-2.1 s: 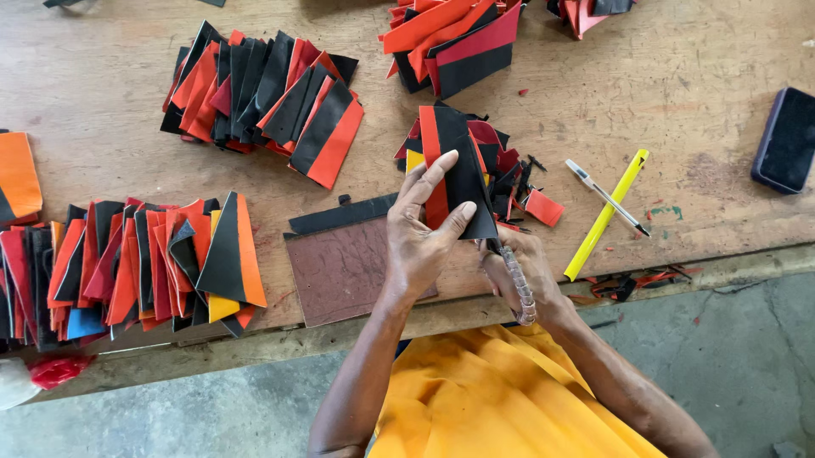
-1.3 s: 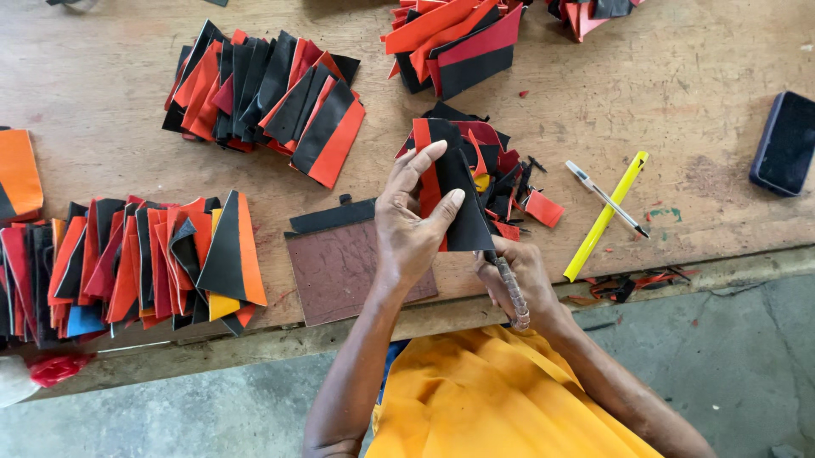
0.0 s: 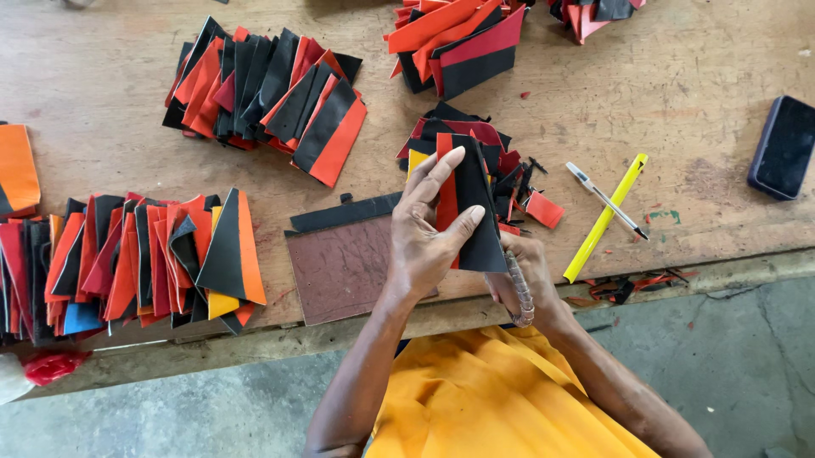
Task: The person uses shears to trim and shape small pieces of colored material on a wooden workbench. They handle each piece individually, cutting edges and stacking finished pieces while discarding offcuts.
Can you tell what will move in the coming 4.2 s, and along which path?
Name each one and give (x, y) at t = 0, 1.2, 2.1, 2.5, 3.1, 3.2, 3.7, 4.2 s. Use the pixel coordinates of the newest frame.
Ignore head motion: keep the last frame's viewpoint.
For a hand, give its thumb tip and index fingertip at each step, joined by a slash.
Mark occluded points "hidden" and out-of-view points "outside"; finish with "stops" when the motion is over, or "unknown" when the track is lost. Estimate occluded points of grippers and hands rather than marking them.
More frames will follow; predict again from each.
large shears with wrapped handles: (502, 248) (528, 224) (534, 233) (530, 244) (532, 237) (532, 240) (535, 240) (541, 231)
black piece with narrow red stripe: (467, 204) (442, 193) (346, 113) (351, 130) stops
yellow and black piece: (420, 160) (420, 160) (420, 160) (420, 160) (480, 170) (472, 166) (455, 166) (496, 173)
left hand: (481, 211)/(460, 152) (419, 198)/(402, 157) (345, 170)/(357, 119) (446, 184)/(433, 149) (457, 198)/(453, 179) (451, 191)/(436, 163) (430, 182)/(415, 164) (476, 194)/(469, 172)
right hand: (492, 252)/(487, 266) (513, 232)/(507, 246) (520, 248)/(508, 255) (517, 257)/(505, 263) (518, 250)/(507, 260) (516, 250)/(503, 255) (517, 250)/(507, 259) (524, 241)/(510, 250)

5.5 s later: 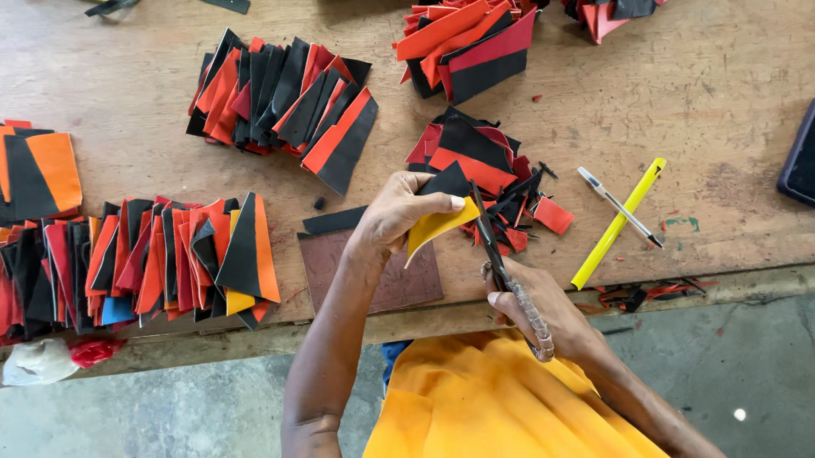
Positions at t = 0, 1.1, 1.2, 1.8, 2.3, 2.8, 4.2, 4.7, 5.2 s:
large shears with wrapped handles: (498, 267) (497, 264) (497, 263) (498, 264) (500, 255) (501, 256) (517, 248) (507, 256) (502, 254)
yellow and black piece: (442, 209) (440, 205) (440, 205) (441, 206) (449, 212) (452, 215) (467, 166) (431, 145) (426, 154)
left hand: (456, 204)/(455, 197) (459, 196)/(457, 195) (460, 196)/(458, 195) (462, 198)/(461, 198) (471, 200)/(470, 204) (473, 204)/(473, 207) (439, 179)/(432, 140) (452, 181)/(442, 147) (460, 184)/(439, 145)
right hand: (496, 294)/(494, 291) (490, 282)/(495, 291) (492, 283)/(494, 291) (497, 289)/(496, 298) (491, 274)/(490, 278) (499, 281)/(492, 285) (503, 263)/(504, 276) (499, 283)/(500, 283) (492, 276)/(494, 273)

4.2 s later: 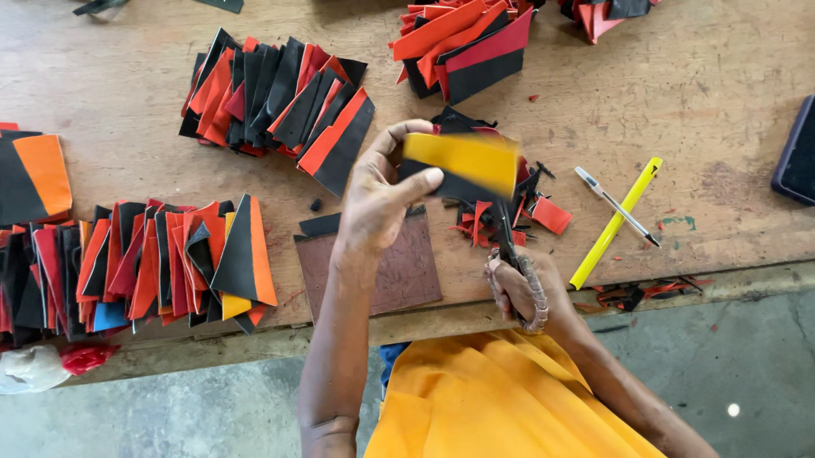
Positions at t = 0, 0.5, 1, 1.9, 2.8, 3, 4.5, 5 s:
yellow and black piece: (461, 168) (426, 146) (421, 155) (427, 149) (431, 149) (431, 150) (429, 148) (442, 157)
left hand: (432, 181)/(424, 141) (444, 183)/(433, 148) (452, 186)/(430, 147) (460, 182)/(378, 109) (463, 188)/(443, 144) (462, 188)/(443, 144) (463, 189)/(443, 144) (475, 202)/(455, 154)
right hand: (494, 264)/(494, 277) (491, 284)/(492, 285) (484, 278)/(486, 274) (484, 272)/(482, 274) (487, 273)/(487, 270) (485, 270)/(487, 270) (489, 266)/(487, 281) (488, 262)/(485, 263)

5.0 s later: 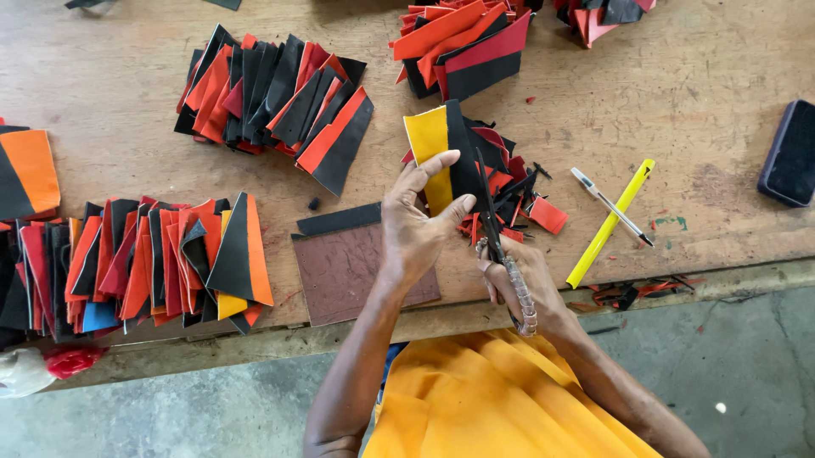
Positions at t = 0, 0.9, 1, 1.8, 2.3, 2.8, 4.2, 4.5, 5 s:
large shears with wrapped handles: (494, 244) (500, 253) (499, 256) (491, 267) (493, 262) (491, 268) (483, 284) stops
yellow and black piece: (443, 156) (441, 176) (437, 187) (444, 215) (444, 223) (451, 228) (409, 245) (409, 246) (413, 252)
left hand: (474, 201)/(455, 154) (458, 194)/(449, 169) (457, 202)/(444, 170) (457, 216)/(448, 186) (458, 213)/(449, 188) (461, 213)/(442, 178) (440, 245)/(435, 233) (445, 248)/(438, 237) (447, 254)/(443, 243)
right hand: (485, 262)/(481, 263) (486, 270)/(486, 279) (487, 275)/(492, 285) (484, 293)/(478, 293) (484, 286)/(478, 288) (479, 293)/(478, 295) (485, 318)/(493, 314) (483, 315)/(491, 315) (488, 314)/(489, 320)

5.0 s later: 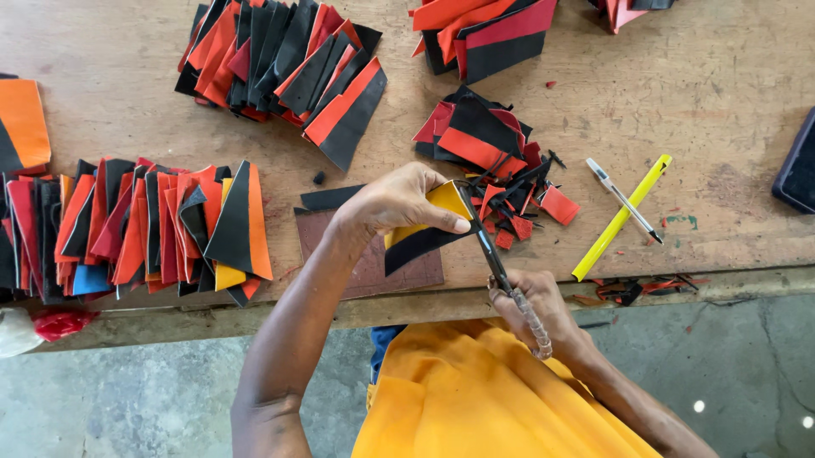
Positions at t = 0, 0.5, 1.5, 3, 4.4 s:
large shears with wrapped handles: (495, 266) (511, 272) (500, 270) (516, 258) (546, 237)
yellow and black piece: (427, 226) (430, 229) (448, 246) (409, 180) (346, 100)
wide black and red piece: (481, 134) (481, 134) (481, 134) (481, 134) (497, 152)
left hand: (464, 231)/(458, 219) (459, 217)/(454, 205) (482, 241)/(474, 238) (403, 181)/(387, 147) (489, 157)/(482, 133)
right hand: (497, 294)/(497, 301) (505, 306)/(513, 303) (499, 295)/(499, 291) (506, 279)/(507, 293) (529, 254)/(531, 269)

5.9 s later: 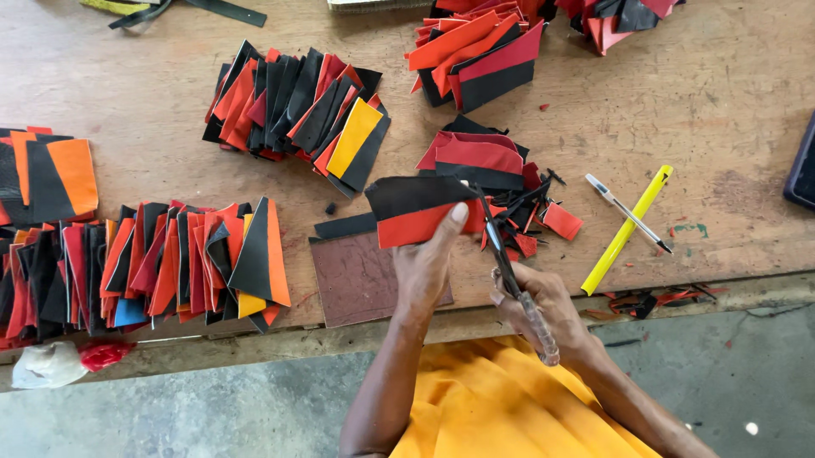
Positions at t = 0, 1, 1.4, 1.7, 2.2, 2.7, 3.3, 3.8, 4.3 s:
large shears with wrapped handles: (506, 270) (489, 250) (492, 252) (491, 253) (493, 255) (503, 251) (530, 278) (505, 272) (494, 263)
wide black and red piece: (424, 210) (418, 198) (420, 199) (419, 200) (423, 202) (438, 207) (434, 177) (426, 182) (428, 181)
left hand: (457, 217)/(445, 201) (456, 196)/(450, 189) (457, 197)/(452, 191) (457, 198)/(453, 190) (464, 204)/(458, 192) (477, 212)/(471, 199) (451, 202)/(434, 165) (461, 204)/(446, 181) (464, 209)/(449, 178)
right hand: (497, 298)/(501, 297) (480, 280)/(488, 280) (484, 279)/(487, 284) (489, 280)/(488, 285) (487, 281)/(489, 286) (495, 270)/(493, 284) (518, 305)/(518, 310) (499, 301)/(500, 297) (488, 294)/(492, 291)

